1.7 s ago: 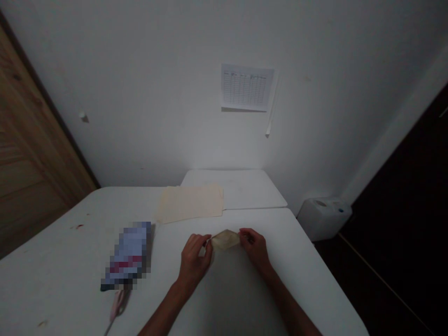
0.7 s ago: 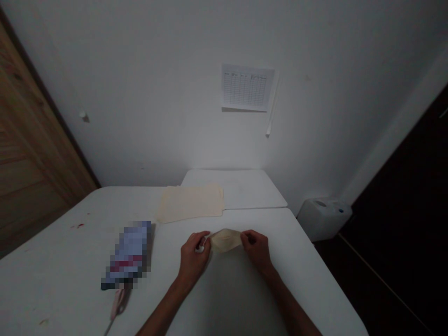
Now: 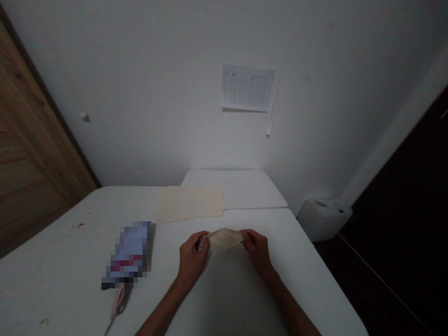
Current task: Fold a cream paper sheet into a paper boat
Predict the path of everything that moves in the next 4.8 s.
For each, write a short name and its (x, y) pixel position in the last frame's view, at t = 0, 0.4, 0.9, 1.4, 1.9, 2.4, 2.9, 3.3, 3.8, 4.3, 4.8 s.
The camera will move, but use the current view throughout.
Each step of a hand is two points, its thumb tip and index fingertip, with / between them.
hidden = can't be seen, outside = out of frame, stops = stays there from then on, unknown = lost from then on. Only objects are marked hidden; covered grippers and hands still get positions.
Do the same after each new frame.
folded cream paper boat: (225, 239) (225, 239) (227, 241) (227, 242) (227, 242) (226, 243) (226, 242) (226, 242) (226, 241) (225, 256) (226, 256)
left hand: (207, 238)/(208, 235) (209, 239)/(211, 236) (211, 242)/(214, 238) (212, 244)/(215, 237) (212, 242)/(212, 233) (212, 241)/(208, 253) (213, 243)/(209, 256) (213, 242)/(209, 257) (214, 244)/(203, 260) (220, 249)/(220, 250) (222, 245)/(223, 248)
right hand: (245, 233)/(239, 234) (241, 234)/(238, 236) (245, 237)/(239, 237) (244, 238)/(240, 239) (245, 239)/(240, 239) (243, 240)/(240, 240) (240, 238)/(243, 250) (240, 238)/(245, 252) (241, 237)/(246, 252) (234, 244)/(243, 257) (232, 245)/(234, 253)

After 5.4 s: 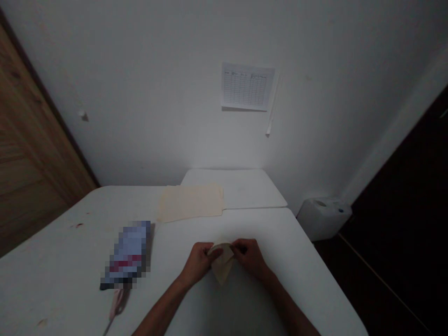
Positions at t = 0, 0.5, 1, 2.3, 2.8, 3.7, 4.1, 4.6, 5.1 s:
folded cream paper boat: (222, 262) (224, 253) (226, 260) (225, 250) (218, 237) (259, 215) (268, 214) stops
left hand: (224, 249)/(221, 261) (221, 244)/(221, 253) (225, 248)/(225, 255) (218, 242)/(216, 253) (210, 241)/(206, 255) (210, 240)/(207, 252) (209, 240)/(207, 251) (202, 231)/(203, 231) (214, 211)/(209, 208)
right hand: (231, 247)/(229, 252) (233, 244)/(233, 251) (229, 249)/(235, 254) (234, 241)/(235, 249) (224, 266)/(222, 258) (264, 228)/(262, 225) (274, 226)/(273, 222) (266, 228)/(263, 226) (250, 237)/(247, 237)

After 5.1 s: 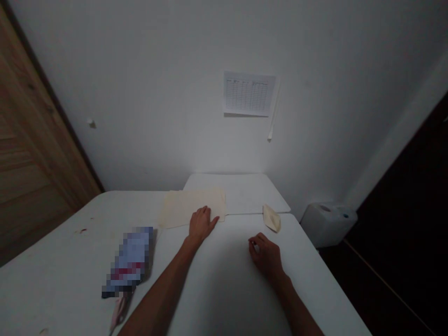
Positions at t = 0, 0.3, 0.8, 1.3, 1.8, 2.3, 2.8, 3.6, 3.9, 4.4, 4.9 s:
cream paper sheet: (193, 206) (193, 206) (192, 208) (205, 212) (220, 211) (223, 245) (223, 252) (225, 252) (226, 252) (224, 251) (229, 253)
left hand: (216, 217)/(211, 213) (215, 216)/(211, 215) (210, 218)/(211, 219) (218, 228)/(220, 226) (200, 221)/(197, 225) (194, 235)/(191, 236) (196, 239)/(190, 246) (196, 241)/(193, 247) (196, 240)/(193, 247) (203, 239)/(200, 244) (213, 240)/(211, 246)
right hand: (253, 244)/(250, 244) (252, 244)/(249, 244) (253, 245)/(249, 245) (251, 243)/(248, 243) (251, 235)/(252, 225) (252, 244)/(253, 237) (255, 244)/(256, 235) (257, 243)/(259, 233) (257, 240)/(259, 233) (248, 240)/(248, 233) (244, 244)/(246, 228)

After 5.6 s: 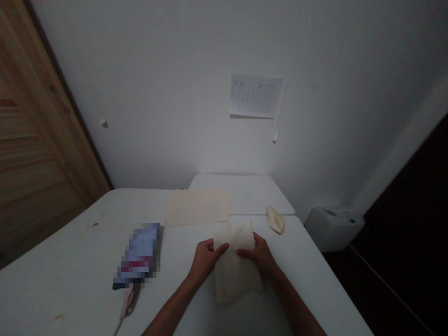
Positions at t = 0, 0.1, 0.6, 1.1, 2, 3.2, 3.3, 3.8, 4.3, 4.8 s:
cream paper sheet: (236, 264) (237, 264) (237, 265) (236, 267) (234, 242) (235, 262) (238, 267) (241, 276) stops
right hand: (239, 253)/(241, 237) (238, 254)/(240, 238) (240, 242)/(239, 233) (239, 245)/(243, 232) (259, 228)/(248, 225) (243, 244)/(244, 232) (244, 242)/(245, 230) (241, 247)/(244, 232) stops

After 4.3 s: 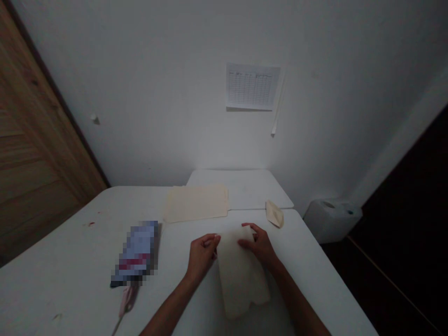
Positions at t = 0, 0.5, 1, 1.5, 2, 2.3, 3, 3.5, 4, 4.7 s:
cream paper sheet: (241, 272) (241, 272) (241, 273) (241, 275) (239, 275) (238, 273) (236, 275) (234, 273) (233, 270) (231, 267)
right hand: (240, 242)/(242, 227) (239, 243)/(242, 227) (240, 243)/(242, 228) (241, 239)/(243, 226) (243, 236)/(246, 225) (245, 234)/(244, 230) (241, 236)/(240, 233) (247, 230)/(247, 242) (244, 234)/(245, 242) (242, 237)/(244, 245)

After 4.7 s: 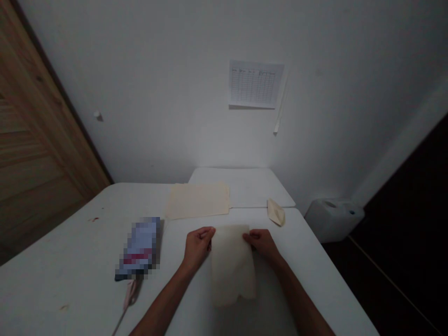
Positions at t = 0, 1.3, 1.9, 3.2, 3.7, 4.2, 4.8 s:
cream paper sheet: (232, 264) (234, 248) (236, 244) (234, 235) stops
left hand: (216, 230)/(217, 230) (221, 232)/(219, 237) (222, 234)/(221, 240) stops
right hand: (243, 235)/(246, 243) (248, 229)/(247, 236) (248, 230)/(248, 237) (248, 230)/(247, 236) stops

